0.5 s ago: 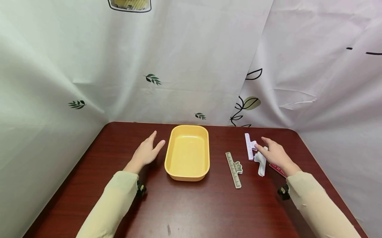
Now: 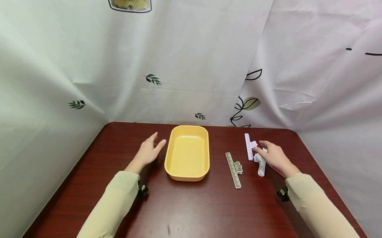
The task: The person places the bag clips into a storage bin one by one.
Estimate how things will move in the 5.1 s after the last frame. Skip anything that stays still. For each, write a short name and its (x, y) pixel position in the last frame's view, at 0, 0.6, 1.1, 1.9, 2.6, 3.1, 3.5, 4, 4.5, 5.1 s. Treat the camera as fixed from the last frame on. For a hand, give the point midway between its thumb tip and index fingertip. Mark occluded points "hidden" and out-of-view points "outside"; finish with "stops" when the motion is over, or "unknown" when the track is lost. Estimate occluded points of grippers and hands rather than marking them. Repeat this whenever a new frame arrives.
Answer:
left hand: (157, 136) (159, 137) (161, 139) (162, 141) (164, 142) (164, 142) (165, 143) stops
right hand: (257, 145) (255, 148) (254, 149) (250, 153) (247, 156) (243, 159) (240, 160) (237, 162) (235, 163) (235, 165)

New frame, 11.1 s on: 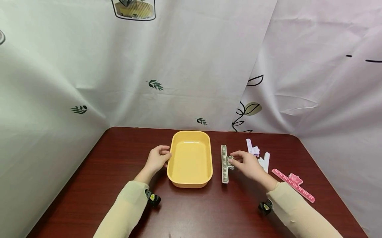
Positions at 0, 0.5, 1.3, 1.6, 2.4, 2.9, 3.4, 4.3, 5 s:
olive green bag clip: (226, 163) (224, 162) (222, 157) (221, 156) (216, 155) (214, 156) (210, 156) (204, 157) (199, 158)
right hand: (228, 160) (227, 157) (225, 153) (223, 152) (218, 151) (215, 152) (211, 152) (205, 153) (200, 153)

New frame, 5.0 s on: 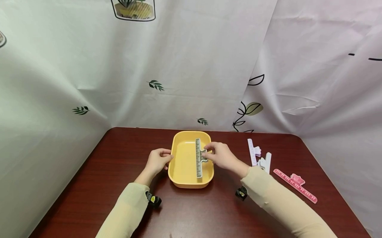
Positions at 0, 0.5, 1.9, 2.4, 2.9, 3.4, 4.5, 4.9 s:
olive green bag clip: (200, 158) (196, 159) (189, 162) (188, 162) (185, 163) (182, 163) stops
right hand: (201, 154) (197, 155) (189, 158) (187, 158) (185, 160) (182, 160) stops

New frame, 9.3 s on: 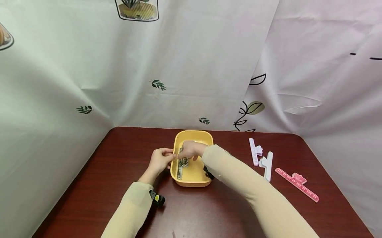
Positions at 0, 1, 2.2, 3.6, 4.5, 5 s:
right hand: (177, 159) (179, 160) (182, 164) (185, 160) (192, 158) (197, 158)

